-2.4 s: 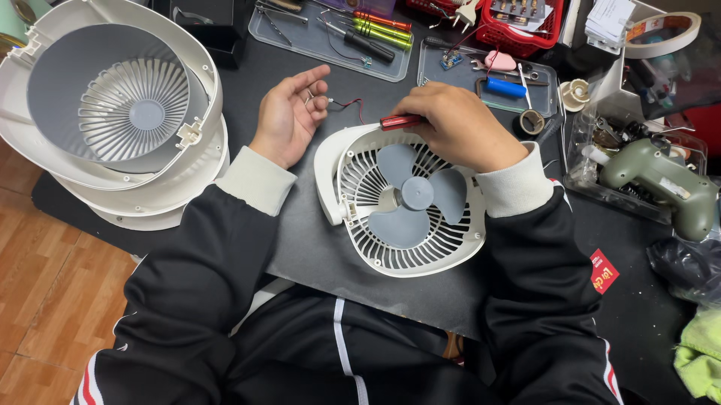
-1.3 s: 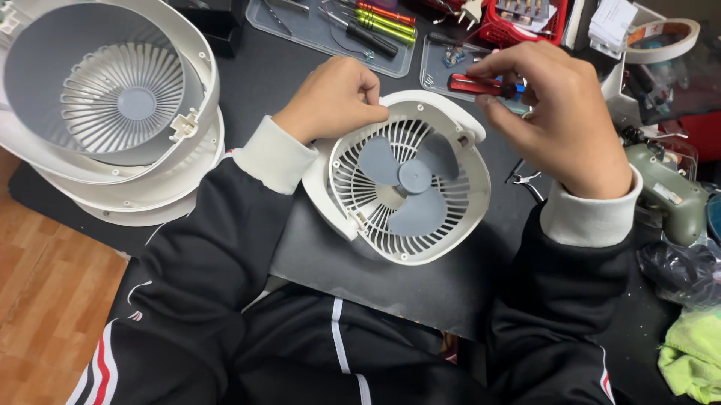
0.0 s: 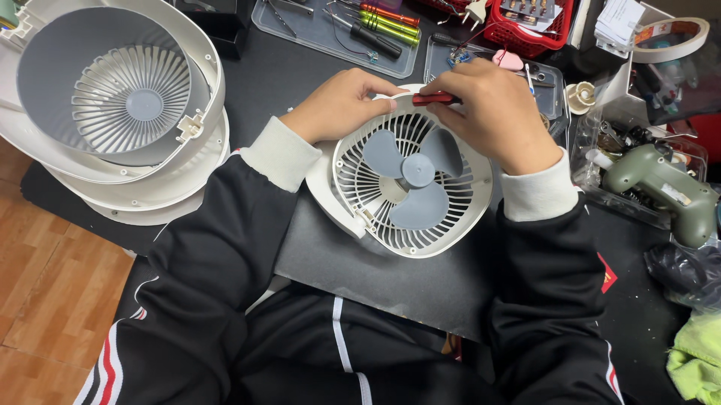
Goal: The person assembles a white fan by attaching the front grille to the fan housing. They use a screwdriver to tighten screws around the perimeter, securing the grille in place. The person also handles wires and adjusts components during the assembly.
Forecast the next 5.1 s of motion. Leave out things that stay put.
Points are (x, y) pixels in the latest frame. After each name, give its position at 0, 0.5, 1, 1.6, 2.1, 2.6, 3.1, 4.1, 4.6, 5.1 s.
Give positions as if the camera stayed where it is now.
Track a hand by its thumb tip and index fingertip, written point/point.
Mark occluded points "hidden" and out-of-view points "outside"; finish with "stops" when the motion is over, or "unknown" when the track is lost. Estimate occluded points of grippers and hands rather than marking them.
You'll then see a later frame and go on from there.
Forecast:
white fan housing with gray blades: (410, 174) (410, 174) (411, 173) (382, 179) (370, 180) (369, 179) (372, 180) (388, 189) stops
red-handled screwdriver: (434, 99) (443, 89) (465, 78) (482, 72) (444, 121) (444, 128) (443, 133) (465, 136) (481, 78) (419, 94)
small silver screws: hidden hidden hidden hidden hidden hidden hidden (331, 47) (358, 62) hidden
left hand: (396, 104)/(417, 100) (394, 104)/(413, 102) (392, 106)/(411, 105) (373, 117)/(391, 119) (336, 122)/(343, 113) (328, 112)/(326, 104) (336, 110)/(335, 107) (331, 67)/(348, 12) (357, 59)/(374, 37) (395, 64)/(411, 78)
right hand: (422, 108)/(428, 99) (445, 98)/(435, 88) (464, 84)/(454, 75) (479, 80)/(474, 65) (433, 149)/(454, 135) (423, 140)/(425, 134) (440, 142)/(445, 138) (472, 140)/(472, 140) (465, 80)/(468, 83) (414, 84)/(424, 93)

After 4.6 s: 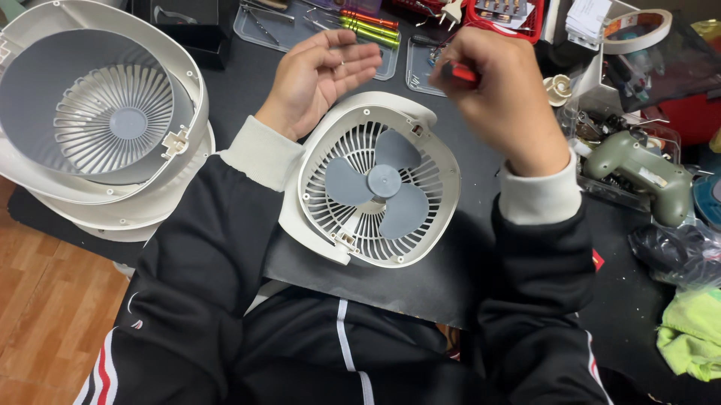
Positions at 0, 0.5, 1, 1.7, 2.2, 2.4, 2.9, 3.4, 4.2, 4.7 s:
white fan housing with gray blades: (379, 185) (379, 185) (379, 185) (379, 185) (380, 186) (380, 185) (375, 164) stops
red-handled screwdriver: (460, 74) (402, 92) (404, 85) (434, 72) (477, 111) (486, 141) (495, 124) (476, 123) (457, 122) (453, 120)
left hand: (340, 62)/(355, 40) (376, 65)/(393, 77) (378, 77)/(388, 57) (325, 32)/(347, 27) (387, 100)/(370, 104) (378, 114)/(370, 114) (344, 100)/(334, 100) stops
right hand: (445, 77)/(447, 79) (397, 83)/(407, 92) (381, 81)/(404, 78) (404, 63)/(433, 66) (460, 135)/(470, 85) (475, 157)/(471, 139) (498, 133)/(484, 124) (480, 133)/(465, 120) (459, 129)/(449, 117) (457, 128)/(445, 116)

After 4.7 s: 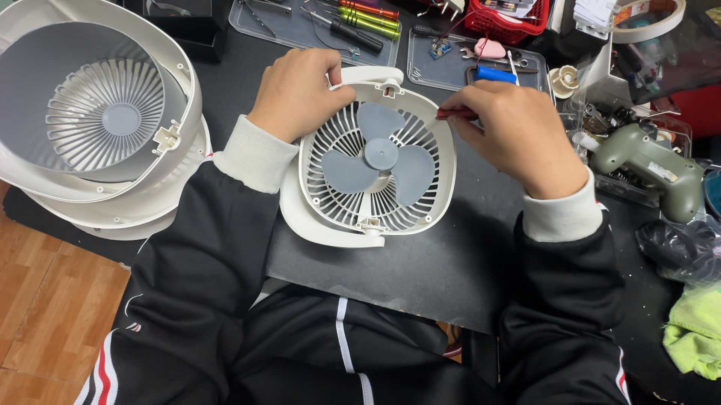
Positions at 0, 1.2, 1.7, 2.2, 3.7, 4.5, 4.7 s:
red-handled screwdriver: (455, 114) hidden hidden hidden (479, 120) (455, 140) (482, 131)
small silver screws: hidden hidden (319, 62) (322, 59) (438, 131) (414, 136) (417, 132)
left hand: (340, 95)/(331, 94) (346, 98)/(335, 98) (316, 41)/(347, 28) (306, 28)/(345, 18) (405, 120)/(423, 145) (416, 133)/(415, 156) (418, 126)/(423, 151)
right hand: (458, 122)/(446, 110) (427, 126)/(430, 129) (437, 121)/(429, 118) (430, 121)/(431, 117) (430, 115)/(447, 130) (412, 134)/(421, 134) (441, 133)/(436, 113)

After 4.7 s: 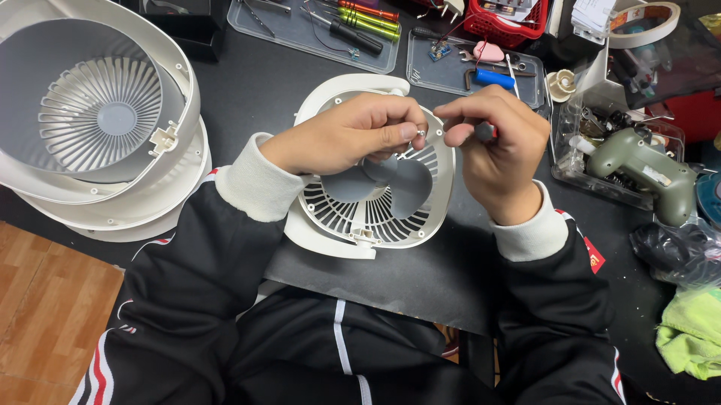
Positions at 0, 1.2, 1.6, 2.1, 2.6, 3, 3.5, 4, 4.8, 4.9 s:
white fan housing with gray blades: (374, 174) (419, 168) (447, 139) (463, 87) (398, 153) (427, 163) (419, 165) (378, 167) (376, 233) (382, 233)
red-handled screwdriver: (486, 133) (485, 114) (521, 93) (562, 62) (475, 107) (481, 107) (474, 109) (439, 125) (433, 151) (435, 150)
small silver screws: (420, 133) hidden (298, 14) (295, 20) (284, 12) (300, 20) (312, 28) (320, 33) hidden hidden
left hand: (422, 127)/(426, 152) (281, 12)/(281, 32) (295, 21)/(293, 39) (291, 26)/(287, 47) (282, 15)/(278, 42) (296, 24)/(291, 46) (308, 30)/(301, 50) (314, 35)/(305, 54) (372, 107)/(383, 126) (387, 126)/(381, 148)
right hand: (445, 134)/(439, 115) (457, 124)/(473, 132) (487, 101)/(478, 108) (520, 62)/(516, 72) (448, 115)/(449, 125) (468, 113)/(478, 122) (467, 116)/(462, 115) (429, 128)/(442, 128) (412, 151)/(396, 149) (413, 151)/(397, 150)

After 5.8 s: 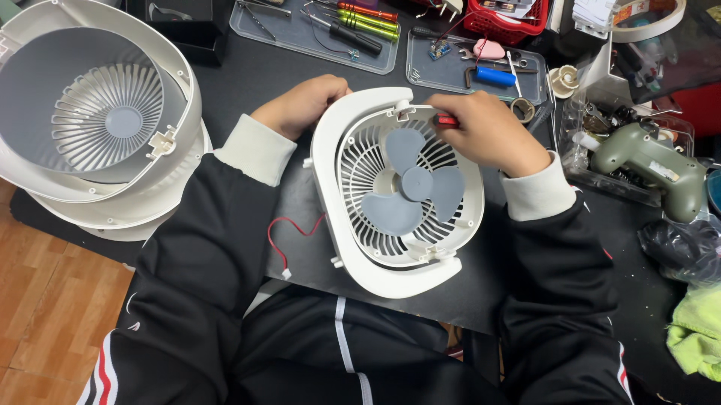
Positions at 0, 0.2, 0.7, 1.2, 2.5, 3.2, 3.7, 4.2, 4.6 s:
white fan housing with gray blades: (403, 189) (391, 178) (411, 175) stops
red-handled screwdriver: (446, 120) (442, 121) (488, 109) (473, 136) (595, 179) (598, 194) (562, 185) (576, 142) (573, 146)
small silver screws: hidden hidden (324, 47) (314, 19) (511, 157) (540, 147) (539, 123) (537, 100) (529, 104)
left hand: (349, 103)/(339, 111) (327, 62)/(327, 77) (318, 47)/(313, 66) (314, 30)/(306, 41) (508, 166)/(494, 158) (528, 142)/(547, 136) (516, 146)/(522, 136) outside/(457, 9) (471, 54)/(480, 69)
right hand: (442, 126)/(439, 126) (443, 130)/(451, 131) (471, 119)/(475, 126) (468, 157)/(488, 155) (539, 143)/(546, 131) (549, 146)/(569, 138) (524, 130)/(527, 131) (544, 100)/(543, 91) (541, 103)/(539, 94)

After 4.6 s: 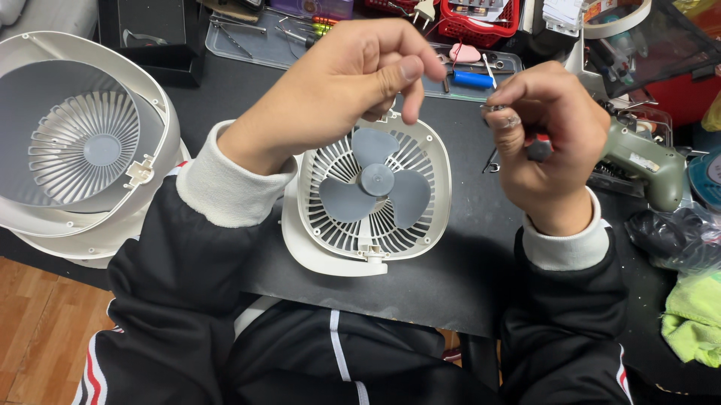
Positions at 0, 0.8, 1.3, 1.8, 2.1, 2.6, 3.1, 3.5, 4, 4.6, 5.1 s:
red-handled screwdriver: (539, 147) (521, 140) (520, 138) (519, 146) (514, 155) (516, 149) (513, 136) (440, 144) (477, 132) (493, 85) (486, 91)
small silver screws: (493, 109) (481, 103) (481, 93) (470, 123) (465, 137) (481, 110) (408, 86) hidden hidden hidden hidden
left hand: (428, 66)/(440, 78) (457, 89)/(455, 97) (467, 90)/(486, 86) (468, 132)/(462, 121) (470, 149)/(459, 137) (468, 112)/(465, 124) (403, 87)/(458, 28) (391, 32)/(430, 18) (419, 40)/(463, 26) (380, 226)/(405, 169) (363, 188)/(378, 165)
right hand: (503, 108)/(503, 99) (481, 101)/(487, 95) (485, 97)/(491, 88) (472, 127)/(478, 116) (463, 128)/(459, 126) (485, 110)/(480, 104) (482, 99)/(480, 91) (429, 103)/(428, 104) (456, 90)/(457, 90) (468, 57)/(470, 63) (460, 64)/(463, 66)

